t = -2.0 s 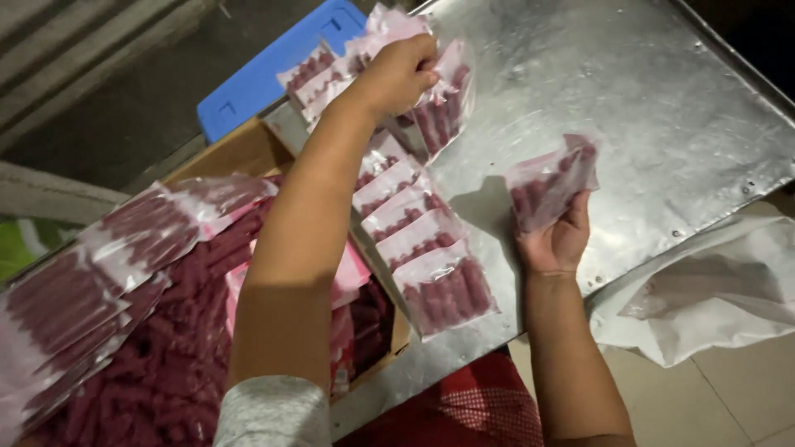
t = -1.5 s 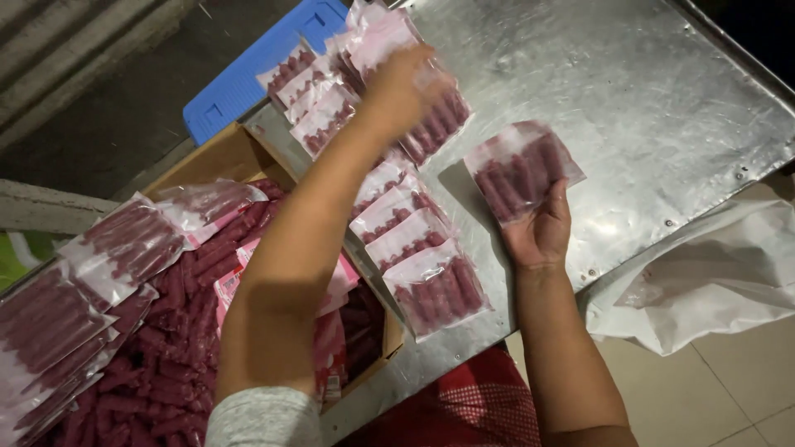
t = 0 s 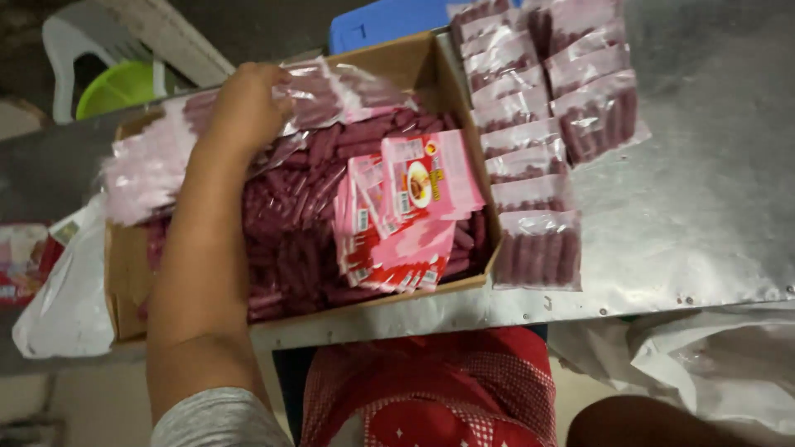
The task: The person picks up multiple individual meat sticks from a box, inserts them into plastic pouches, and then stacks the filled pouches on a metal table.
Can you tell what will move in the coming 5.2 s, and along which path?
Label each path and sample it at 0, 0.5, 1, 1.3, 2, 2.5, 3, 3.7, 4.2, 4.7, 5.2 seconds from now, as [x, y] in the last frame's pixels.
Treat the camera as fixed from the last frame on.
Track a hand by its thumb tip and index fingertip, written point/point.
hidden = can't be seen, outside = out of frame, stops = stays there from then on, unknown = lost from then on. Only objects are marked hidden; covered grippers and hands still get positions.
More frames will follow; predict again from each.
clear pouch of meat sticks: [304, 94] [298, 88] [298, 89] [311, 96] [396, 187] [412, 173] hidden hidden hidden hidden hidden
clear pouch of meat sticks: [205, 114] [205, 114] [205, 114] [205, 114] [205, 114] [242, 109] [440, 166] [434, 171] [427, 175] [461, 146] hidden
clear pouch of meat sticks: hidden hidden hidden hidden hidden hidden [186, 148] [211, 141] [254, 128] [414, 181] [638, 121]
left hand: [288, 103]/[288, 76] [291, 125]/[297, 110] [295, 110]/[295, 89] [293, 101]/[293, 78] [232, 176]/[202, 164] [197, 123]/[200, 126] [371, 173]/[375, 180] [198, 156]/[216, 167] [216, 147]/[208, 141] [389, 186]/[347, 148] [611, 151]/[595, 82]

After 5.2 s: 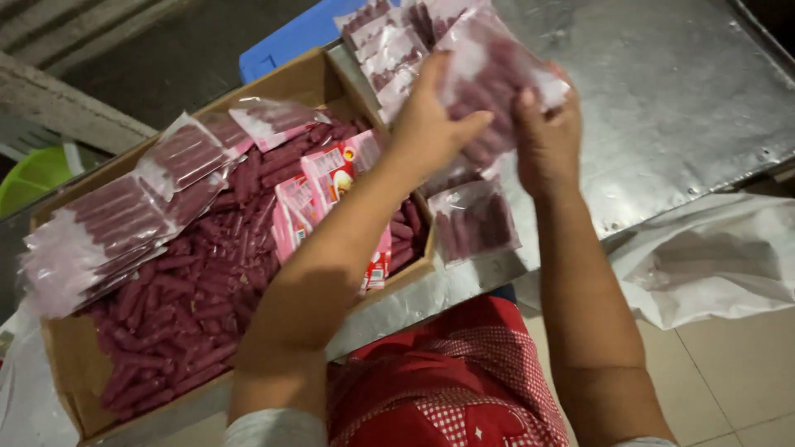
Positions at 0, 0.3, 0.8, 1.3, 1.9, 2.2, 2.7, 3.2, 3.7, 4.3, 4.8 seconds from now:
clear pouch of meat sticks: [494, 81] [529, 118] [505, 111] [509, 144] stops
clear pouch of meat sticks: [183, 154] [183, 154] [183, 154] [183, 154] [171, 160] [226, 141] [338, 102] [332, 110] [344, 101] hidden hidden
clear pouch of meat sticks: [276, 120] [276, 120] [276, 120] [276, 120] [276, 120] [271, 122] [264, 124] [233, 115] [322, 120] [323, 113] [336, 114]
clear pouch of meat sticks: hidden hidden hidden [170, 151] [170, 151] [170, 151] [170, 151] [170, 151] [170, 151] [226, 135] [203, 121]
left hand: [489, 114]/[457, 56] [523, 136]/[510, 90] [409, 108]/[410, 87] [191, 209]/[185, 200] [153, 179]/[161, 183] [199, 144]/[200, 144] [260, 138]/[257, 150] [202, 114]/[197, 123] [291, 124]/[282, 125] [205, 121]/[188, 135] [178, 86]/[169, 90]
right hand: [528, 96]/[550, 66] [543, 129]/[572, 109] [487, 162]/[543, 109] [317, 133]/[334, 87] [296, 149]/[294, 137] [289, 135]/[267, 156] [363, 94]/[353, 78] [367, 93]/[349, 83] [322, 114]/[315, 110] [333, 95]/[327, 89] [353, 101]/[327, 84]

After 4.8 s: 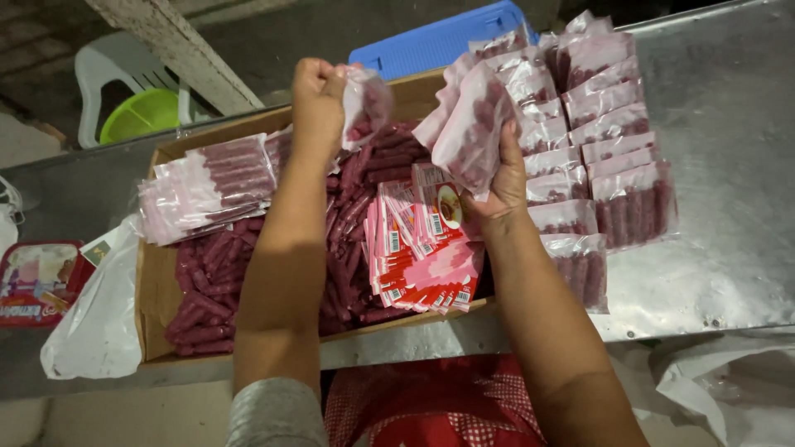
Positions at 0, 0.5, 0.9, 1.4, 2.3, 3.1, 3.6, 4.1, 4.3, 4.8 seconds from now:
clear pouch of meat sticks: [476, 130] [487, 141] [490, 146] hidden hidden hidden hidden hidden hidden hidden
clear pouch of meat sticks: [364, 106] [446, 105] [470, 112] [522, 130] [667, 261] [640, 245] [652, 266] stops
clear pouch of meat sticks: [232, 170] [232, 170] [232, 170] [232, 170] [232, 170] [232, 170] [232, 170] [237, 170] [234, 172] [336, 180]
left hand: [340, 68]/[333, 70] [434, 44]/[425, 59] [480, 133]/[464, 82] [514, 197]/[464, 91] [642, 255]/[652, 206] [359, 232]/[364, 204] [236, 214]/[219, 197] [217, 190]/[212, 197] [216, 185]/[213, 189] [309, 204]/[304, 199]
right hand: [507, 123]/[476, 101] [532, 134]/[497, 97] [531, 110]/[487, 93] [573, 108]/[540, 84] [681, 276]/[725, 263] [615, 255]/[688, 234] [375, 192]/[385, 155] [374, 157]/[350, 154] [368, 158]/[348, 158] [348, 160]/[335, 169]

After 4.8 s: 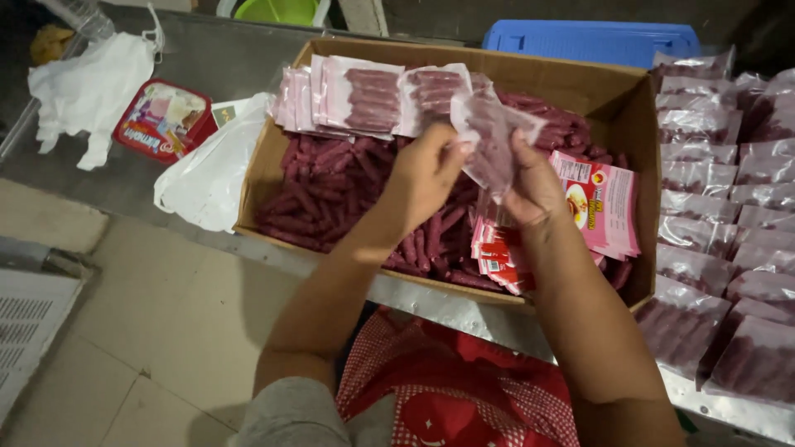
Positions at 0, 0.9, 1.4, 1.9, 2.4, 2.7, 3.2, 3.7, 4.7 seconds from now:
clear pouch of meat sticks: [494, 139] [511, 125] hidden hidden hidden hidden hidden hidden hidden
clear pouch of meat sticks: [360, 96] [380, 78] [537, 117] [557, 112] [560, 114] [557, 113] [562, 119] hidden hidden
clear pouch of meat sticks: hidden hidden [356, 93] [353, 88] [431, 93] [435, 119] [474, 56] [562, 124] [594, 116]
left hand: [467, 151]/[460, 145] [360, 74]/[362, 78] [451, 106]/[455, 107] [418, 93]/[409, 100] [411, 65]/[411, 72] [419, 105]/[417, 112] outside/[470, 12] [579, 55]/[567, 61] [418, 118]/[416, 127]
right hand: [519, 125]/[492, 128] [572, 122]/[532, 118] [569, 112]/[549, 105] [596, 106]/[567, 100] [609, 109]/[569, 100] [627, 113]/[568, 110] [644, 124]/[570, 97] [594, 114]/[557, 99] [630, 118]/[586, 104]

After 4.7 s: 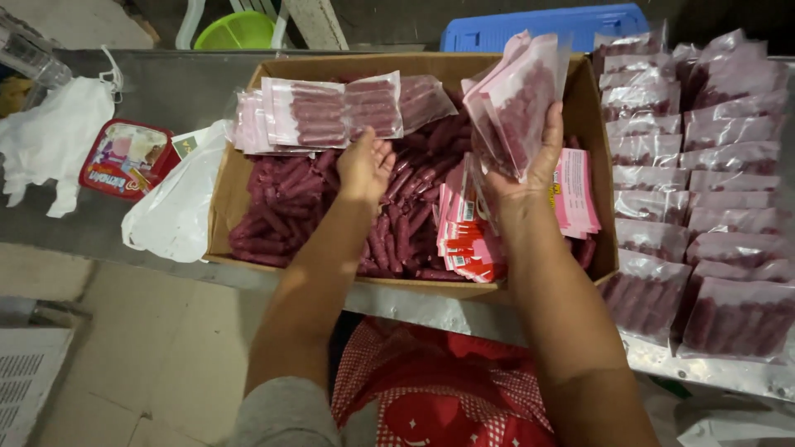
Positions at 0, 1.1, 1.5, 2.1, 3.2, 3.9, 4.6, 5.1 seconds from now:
clear pouch of meat sticks: [519, 106] [502, 112] [539, 106] outside outside outside outside outside
clear pouch of meat sticks: [373, 107] [436, 78] [506, 79] outside hidden hidden hidden hidden
left hand: [370, 126]/[372, 135] [455, 109]/[447, 98] [470, 122]/[474, 100] [428, 131]/[430, 123] [389, 205]/[399, 202] [443, 192]/[448, 195] unknown
right hand: [559, 103]/[519, 94] [556, 95]/[512, 99] [588, 94]/[547, 82] outside outside outside [794, 71]/outside outside

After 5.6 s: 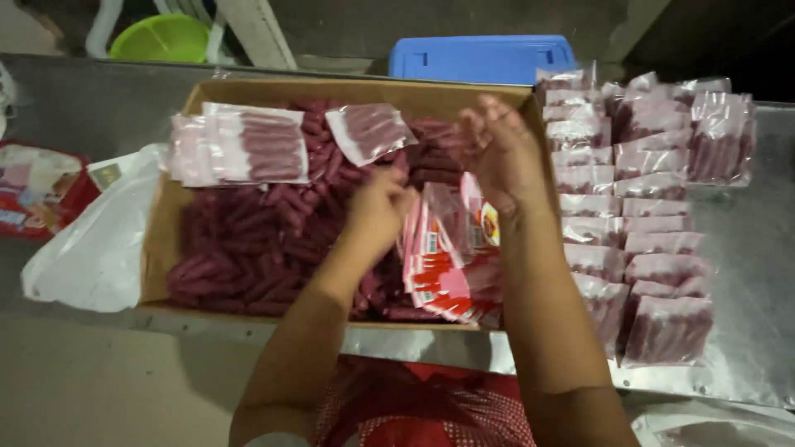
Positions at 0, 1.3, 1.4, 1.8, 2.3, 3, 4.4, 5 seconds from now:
clear pouch of meat sticks: [370, 132] [435, 136] [443, 128] [446, 135] [438, 141] hidden hidden hidden
clear pouch of meat sticks: [257, 144] [257, 144] [254, 142] [254, 144] [347, 105] [454, 140] [542, 93] outside
clear pouch of meat sticks: hidden hidden hidden hidden [239, 151] [244, 136] [533, 71] [783, 167]
left hand: [412, 195]/[404, 182] [242, 174]/[213, 177] [241, 167]/[214, 172] [231, 155]/[223, 158] [306, 95]/[296, 93] [232, 162]/[217, 174] [422, 132]/[422, 126] [432, 132]/[438, 139]
right hand: [490, 111]/[487, 100] [469, 125]/[446, 122] [477, 124]/[453, 120] [488, 124]/[452, 120] [522, 133]/[455, 110] [478, 126]/[452, 129] [601, 104]/[547, 89] outside

